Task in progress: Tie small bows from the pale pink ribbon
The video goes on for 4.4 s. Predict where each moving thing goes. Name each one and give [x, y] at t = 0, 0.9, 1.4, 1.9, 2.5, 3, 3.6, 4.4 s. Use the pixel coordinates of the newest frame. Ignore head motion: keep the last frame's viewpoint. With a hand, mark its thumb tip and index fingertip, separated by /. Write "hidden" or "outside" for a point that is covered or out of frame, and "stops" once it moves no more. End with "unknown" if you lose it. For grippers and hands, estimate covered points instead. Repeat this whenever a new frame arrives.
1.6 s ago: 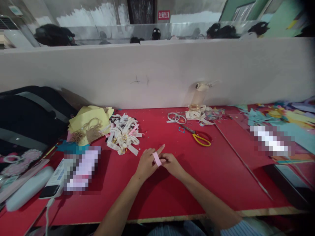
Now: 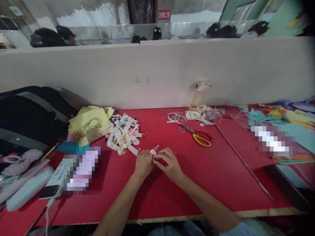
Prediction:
pale pink ribbon: [154, 153] [157, 158] [156, 159] [154, 157] [154, 156] [153, 155] [149, 151] [150, 151]
left hand: [153, 158]/[158, 147] [156, 162]/[157, 163] [162, 162]/[159, 162] [159, 154]/[160, 144] [154, 149]/[162, 144] [153, 147]/[162, 143] [149, 145]/[156, 139] [151, 147]/[156, 141]
right hand: [155, 162]/[153, 158] [159, 158]/[159, 157] [160, 157]/[162, 152] [158, 159]/[159, 157] [158, 157]/[157, 155] [159, 156]/[158, 155] [164, 149]/[162, 147] [164, 150]/[162, 148]

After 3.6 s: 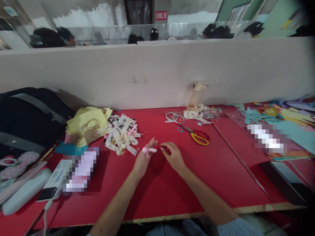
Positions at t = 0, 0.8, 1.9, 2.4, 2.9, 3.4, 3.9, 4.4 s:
pale pink ribbon: [147, 151] [148, 151] [156, 156] [151, 155] [153, 156] stops
left hand: [147, 145]/[154, 139] [149, 147]/[154, 141] [159, 154]/[162, 157] [154, 152]/[159, 154] [157, 154]/[158, 160] [157, 154]/[160, 158] [155, 153]/[161, 160] [155, 150]/[161, 158]
right hand: [162, 149]/[160, 146] [162, 150]/[161, 148] [162, 151]/[163, 149] [163, 156]/[158, 156] [158, 161]/[156, 160] [158, 160]/[156, 159] [158, 162]/[155, 161] [158, 159]/[153, 157]

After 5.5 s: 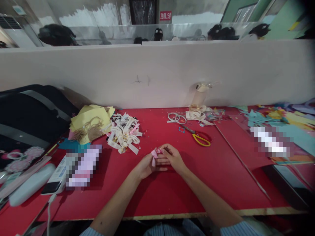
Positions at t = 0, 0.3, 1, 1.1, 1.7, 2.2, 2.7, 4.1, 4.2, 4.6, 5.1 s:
left hand: [158, 150]/[166, 155] [157, 149]/[164, 154] [156, 149]/[164, 155] [156, 149]/[162, 155] [155, 149]/[162, 154] [154, 148]/[161, 154] [154, 148]/[160, 153] stops
right hand: [163, 150]/[161, 151] [161, 152]/[161, 150] [160, 154]/[160, 150] [159, 157]/[158, 157] [162, 153]/[159, 153] [160, 156]/[159, 156] [157, 157]/[153, 156] [156, 155]/[155, 155] stops

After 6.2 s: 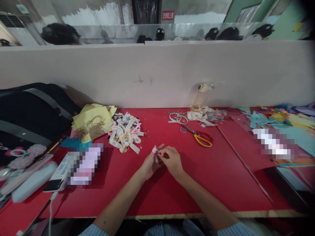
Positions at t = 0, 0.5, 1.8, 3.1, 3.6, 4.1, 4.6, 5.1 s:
left hand: [157, 147]/[164, 145] [156, 148]/[158, 154] [157, 148]/[159, 155] [159, 148]/[164, 152] [158, 149]/[161, 153] stops
right hand: [160, 153]/[162, 157] [159, 156]/[161, 162] [158, 156]/[163, 164] [160, 155]/[159, 156] [160, 156]/[159, 157] [159, 154]/[157, 152] [159, 155]/[156, 154] [159, 156]/[157, 157]

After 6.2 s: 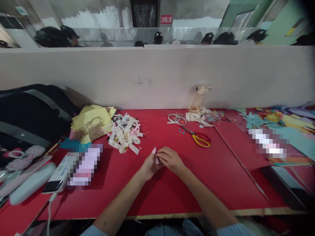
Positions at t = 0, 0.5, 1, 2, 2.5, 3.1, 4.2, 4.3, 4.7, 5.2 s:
left hand: [157, 149]/[162, 153] [157, 148]/[162, 153] [157, 149]/[161, 152] [157, 149]/[161, 153] [158, 148]/[162, 153] [158, 149]/[165, 147] [158, 149]/[158, 158] [158, 149]/[157, 159] [157, 151]/[164, 154] [160, 152]/[164, 146]

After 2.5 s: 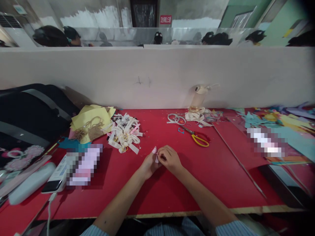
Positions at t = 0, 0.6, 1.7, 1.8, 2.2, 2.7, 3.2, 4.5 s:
left hand: [157, 148]/[162, 153] [157, 148]/[165, 147] [157, 148]/[157, 158] [157, 148]/[157, 158] [157, 150]/[163, 153] [159, 152]/[164, 146] [156, 151]/[162, 153] [158, 151]/[159, 143]

